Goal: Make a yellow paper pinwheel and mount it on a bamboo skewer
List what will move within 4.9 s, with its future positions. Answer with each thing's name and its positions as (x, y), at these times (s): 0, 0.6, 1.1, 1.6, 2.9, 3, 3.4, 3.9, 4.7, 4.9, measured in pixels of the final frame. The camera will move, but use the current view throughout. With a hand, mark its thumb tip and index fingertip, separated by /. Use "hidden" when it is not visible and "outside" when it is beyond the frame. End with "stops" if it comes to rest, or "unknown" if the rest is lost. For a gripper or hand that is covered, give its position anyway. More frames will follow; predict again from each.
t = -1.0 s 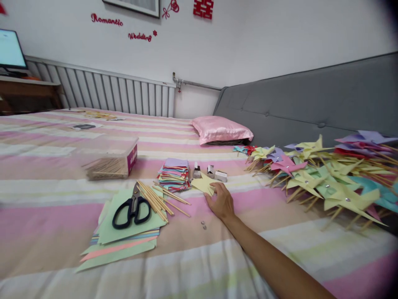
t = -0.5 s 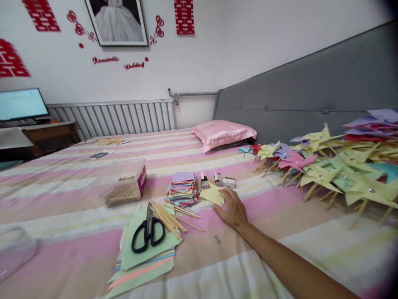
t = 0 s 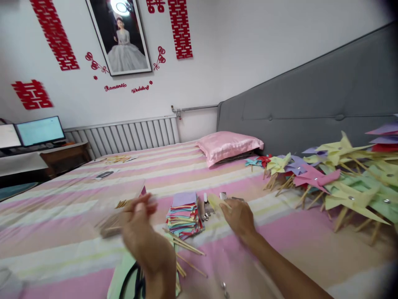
yellow paper pinwheel sheet: (216, 203) (218, 217) (226, 223) (222, 226) (209, 218) (209, 219) (209, 218) (209, 218) (210, 219) (210, 223)
left hand: (140, 211)/(143, 203) (217, 218)/(197, 208) (222, 224)/(221, 226) unknown
right hand: (221, 204)/(223, 210) (220, 211)/(215, 213) (224, 210)/(221, 201) (220, 216)/(214, 202) (218, 222)/(210, 215) (218, 221)/(211, 215) (218, 220)/(215, 215) (221, 220)/(211, 212) (224, 207)/(224, 210) (223, 212)/(225, 215)

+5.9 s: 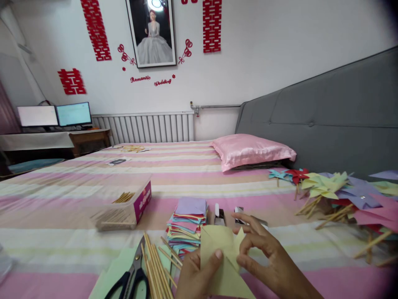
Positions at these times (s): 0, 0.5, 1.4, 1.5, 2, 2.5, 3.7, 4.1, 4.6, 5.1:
left hand: (223, 249)/(230, 255) (226, 252)/(232, 256) (219, 245)/(220, 241) (219, 245)/(221, 241) (227, 254)/(229, 244) (225, 251)/(228, 247) (226, 255)/(229, 250) (228, 255)/(231, 249) (231, 257)/(233, 251) (233, 262)/(231, 253)
right hand: (236, 254)/(244, 263) (237, 258)/(245, 266) (233, 248)/(232, 223) (230, 254)/(224, 240) (233, 248)/(227, 248) (233, 253)/(227, 252) (235, 249)/(233, 251) (235, 250)/(238, 262) stops

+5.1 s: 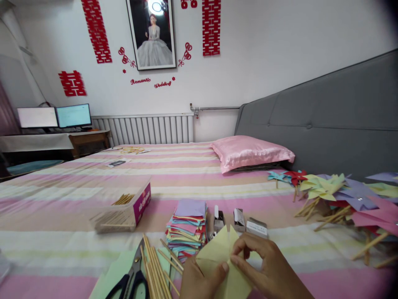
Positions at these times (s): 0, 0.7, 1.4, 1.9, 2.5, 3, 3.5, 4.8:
yellow paper pinwheel sheet: (225, 262) (225, 264) (209, 253) (210, 249) (212, 249) (213, 249) (219, 251) (231, 275)
left hand: (232, 264)/(230, 255) (227, 262)/(225, 253) (208, 245)/(206, 236) (210, 245)/(205, 245) (217, 247)/(211, 246) (217, 248)/(213, 249) (221, 251)/(214, 248) (241, 278)/(241, 281)
right hand: (236, 257)/(236, 263) (237, 240)/(232, 227) (234, 278)/(217, 271) (220, 259)/(224, 272) (222, 254)/(228, 264) (223, 254)/(233, 263) (227, 248)/(233, 226) (238, 277)/(230, 241)

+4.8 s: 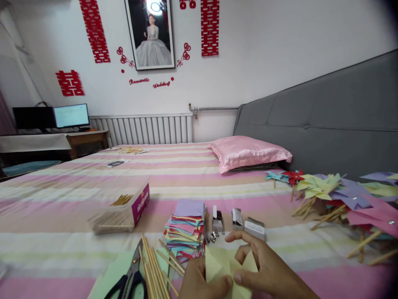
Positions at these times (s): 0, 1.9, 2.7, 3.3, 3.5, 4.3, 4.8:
yellow paper pinwheel sheet: (229, 274) (207, 251) (211, 247) (214, 248) (213, 248) (226, 259) (232, 273)
left hand: (238, 277)/(238, 280) (206, 243)/(207, 236) (215, 245)/(212, 245) (217, 247)/(215, 250) (213, 246)/(213, 248) (218, 250)/(223, 252) (230, 279)/(227, 283)
right hand: (235, 276)/(228, 241) (226, 283)/(211, 275) (219, 253)/(222, 263) (218, 253)/(223, 266) (221, 252)/(230, 256) (233, 254)/(231, 229) (239, 281)/(226, 243)

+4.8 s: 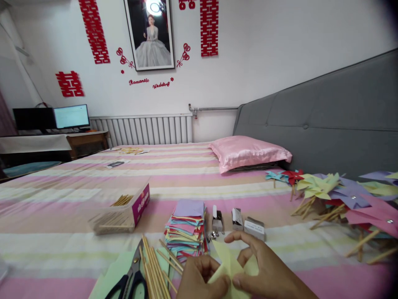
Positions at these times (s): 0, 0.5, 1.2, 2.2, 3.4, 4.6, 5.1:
yellow paper pinwheel sheet: (231, 272) (229, 268) (228, 263) (209, 253) (214, 246) (193, 241) (199, 243)
left hand: (230, 278)/(227, 282) (230, 267)/(222, 274) (225, 260)/(220, 268) unknown
right hand: (238, 280)/(226, 242) (233, 266)/(229, 223) (231, 244)/(230, 228) (228, 279)/(209, 269) (220, 250)/(226, 263) unknown

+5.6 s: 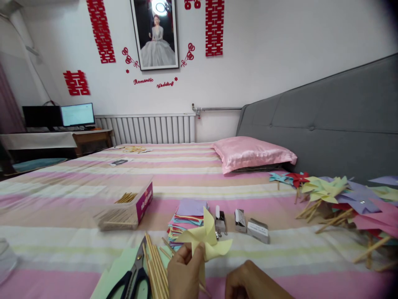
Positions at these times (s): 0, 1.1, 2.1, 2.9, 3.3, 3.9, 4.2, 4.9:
yellow paper pinwheel sheet: (205, 243) (206, 243) (207, 243) (223, 247) stops
left hand: (206, 240)/(203, 248) (207, 241)/(203, 249) (207, 240)/(205, 249) (224, 251)/(222, 261) (226, 254)/(224, 263) (225, 251)/(224, 262) (223, 251)/(225, 262) (227, 253)/(230, 261)
right hand: outside (244, 264)/(240, 273) (251, 273)/(241, 275) (231, 257)/(230, 266) (228, 257)/(225, 263) (230, 255)/(228, 263) (229, 254)/(229, 264) (230, 253)/(232, 264)

